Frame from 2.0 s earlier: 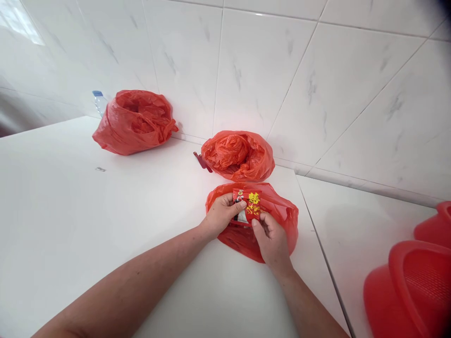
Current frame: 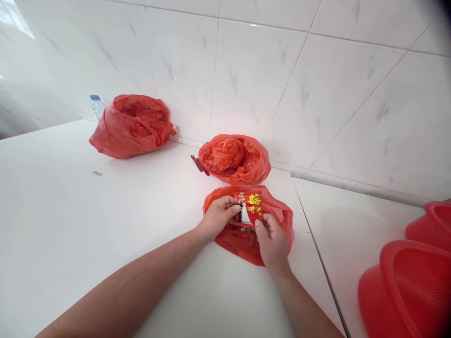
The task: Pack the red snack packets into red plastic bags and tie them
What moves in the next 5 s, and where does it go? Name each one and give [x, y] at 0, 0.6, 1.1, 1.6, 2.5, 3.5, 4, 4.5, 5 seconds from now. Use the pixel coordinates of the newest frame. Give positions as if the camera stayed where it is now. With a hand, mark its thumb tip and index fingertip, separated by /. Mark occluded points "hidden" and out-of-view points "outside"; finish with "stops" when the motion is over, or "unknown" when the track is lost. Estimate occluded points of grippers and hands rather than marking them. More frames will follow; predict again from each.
red snack packet with gold characters: [248, 209] [253, 209] [249, 220] [250, 222] [234, 199] stops
left hand: [245, 205]/[241, 208] [249, 214]/[248, 205] [247, 217]/[245, 215] [242, 214]/[246, 222] [235, 203]/[236, 203] [231, 206]/[242, 198] [247, 214]/[245, 197] [247, 214]/[243, 196] [246, 210]/[239, 196]
right hand: [257, 220]/[256, 224] [257, 217]/[256, 217] [256, 218]/[259, 213] [258, 217]/[262, 208] [259, 218]/[263, 204] [251, 223]/[262, 207] [252, 223]/[261, 208] [256, 219]/[259, 208] [262, 216]/[260, 211]

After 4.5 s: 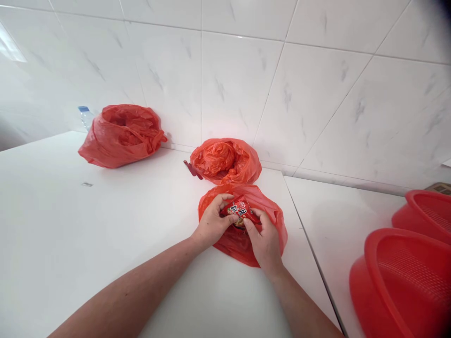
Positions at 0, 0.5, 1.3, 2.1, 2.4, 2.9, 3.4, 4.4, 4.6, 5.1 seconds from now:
red snack packet with gold characters: [226, 201] [226, 201] [226, 201] [226, 201] [226, 201] [226, 201] [226, 201] [242, 207] [246, 208] [242, 210]
red snack packet with cracker picture: [240, 210] [239, 210] [250, 204] [257, 209] [254, 212] [253, 215] [246, 214] hidden hidden hidden
left hand: [238, 215]/[234, 198] [237, 212]/[231, 198] [229, 202]/[228, 201] [230, 220]/[234, 209] [231, 223]/[233, 209] [217, 196]/[219, 204] [215, 193]/[217, 202] [235, 205]/[235, 203] [241, 212]/[239, 202] [243, 216]/[241, 209]
right hand: [247, 219]/[251, 208] [253, 216]/[252, 212] [255, 215]/[254, 213] [267, 213]/[270, 213] [265, 214]/[270, 214] [267, 214]/[270, 209] [245, 224]/[243, 225] [244, 222]/[248, 216] [245, 222]/[249, 230] [242, 226]/[241, 223]

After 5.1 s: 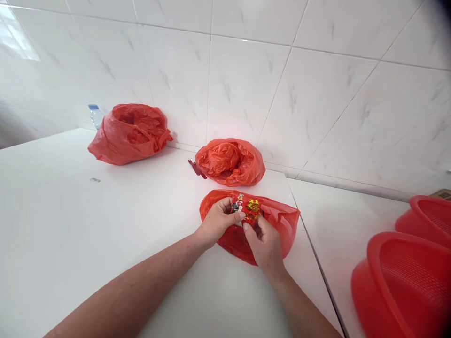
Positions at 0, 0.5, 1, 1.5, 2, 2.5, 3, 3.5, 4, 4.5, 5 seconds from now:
red snack packet with gold characters: [247, 209] [242, 211] [255, 208] [249, 217] [252, 212] [255, 212] [253, 214] [253, 209] stops
small dark red candy packet: [225, 219] [225, 219] [225, 219] [228, 219] [230, 219] [231, 219] [231, 216] [231, 213] [231, 211] [233, 217] [231, 215]
left hand: [248, 215]/[245, 208] [247, 214]/[243, 207] [227, 197]/[228, 196] [227, 203]/[236, 196] [232, 214]/[239, 212] [234, 223]/[240, 209] [230, 225]/[231, 217] [224, 213]/[234, 206] [228, 204]/[234, 198] [229, 210]/[233, 203] [233, 218]/[235, 205]
right hand: [246, 225]/[245, 222] [243, 226]/[241, 219] [258, 216]/[258, 217] [261, 214]/[262, 211] [264, 215]/[264, 211] [256, 218]/[263, 207] [254, 221]/[261, 208] [254, 218]/[265, 204] [257, 218]/[266, 205] [255, 218]/[262, 206] [256, 218]/[266, 206]

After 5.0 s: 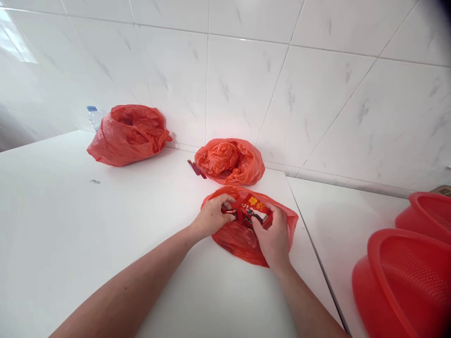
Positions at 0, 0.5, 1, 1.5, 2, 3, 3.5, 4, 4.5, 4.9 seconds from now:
small dark red candy packet: [231, 214] [232, 211] [230, 218] [226, 228] stops
left hand: [233, 217]/[235, 205] [234, 213]/[233, 201] [242, 232]/[244, 231] [231, 239]/[232, 252] [227, 259]/[233, 253] [228, 256]/[226, 262] [230, 256]/[231, 263] [231, 256]/[230, 264] [228, 253]/[226, 261] [229, 256]/[239, 248]
right hand: [256, 217]/[266, 205] [259, 214]/[273, 202] [259, 218]/[254, 216] [253, 242]/[247, 240] [256, 254]/[251, 239] [255, 245]/[259, 226] [255, 246]/[259, 227] [257, 246]/[260, 229] stops

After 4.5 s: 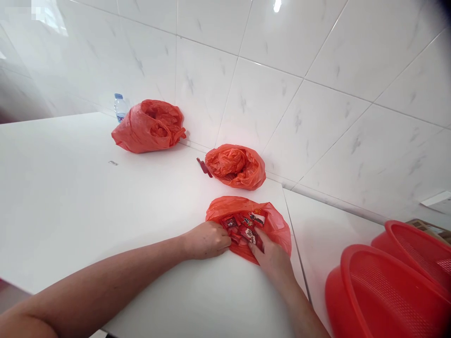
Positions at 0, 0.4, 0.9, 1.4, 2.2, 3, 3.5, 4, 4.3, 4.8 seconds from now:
red snack packet with cracker picture: [247, 223] [247, 223] [247, 223] [247, 223] [247, 223] [247, 223] [242, 213] [236, 204] [233, 205] [248, 219]
open red plastic bag holding snacks: [248, 230] [248, 229] [247, 230] [247, 231] [245, 224] [244, 219] [244, 218] [248, 222] stops
left hand: [227, 242]/[224, 249] [227, 245]/[236, 240] [226, 245]/[236, 239] [223, 246]/[234, 238] [229, 220]/[236, 216] [235, 219]/[236, 212] [247, 213]/[245, 198] [235, 196]/[234, 199] [232, 193]/[228, 197] [244, 204]/[243, 204]
right hand: [252, 242]/[256, 228] [252, 242]/[255, 228] [252, 242]/[255, 228] [253, 243]/[255, 229] [250, 239]/[249, 225] [251, 233]/[246, 225] [252, 235]/[247, 223] [252, 237]/[248, 224] [262, 228]/[261, 217] [254, 222]/[253, 218]

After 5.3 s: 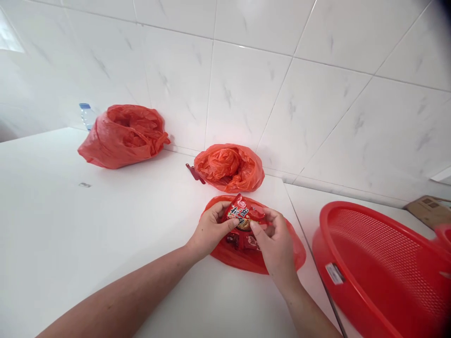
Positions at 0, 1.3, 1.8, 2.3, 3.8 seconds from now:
red snack packet with cracker picture: [241, 214] [253, 223] hidden hidden hidden
open red plastic bag holding snacks: [252, 237] [250, 235] [244, 238] [240, 234] [246, 235]
left hand: [241, 219]/[238, 209] [236, 229]/[233, 216] [212, 229]/[212, 231] [210, 223]/[216, 222] [213, 238]/[219, 237]
right hand: [253, 222]/[260, 212] [262, 223]/[260, 223] unknown

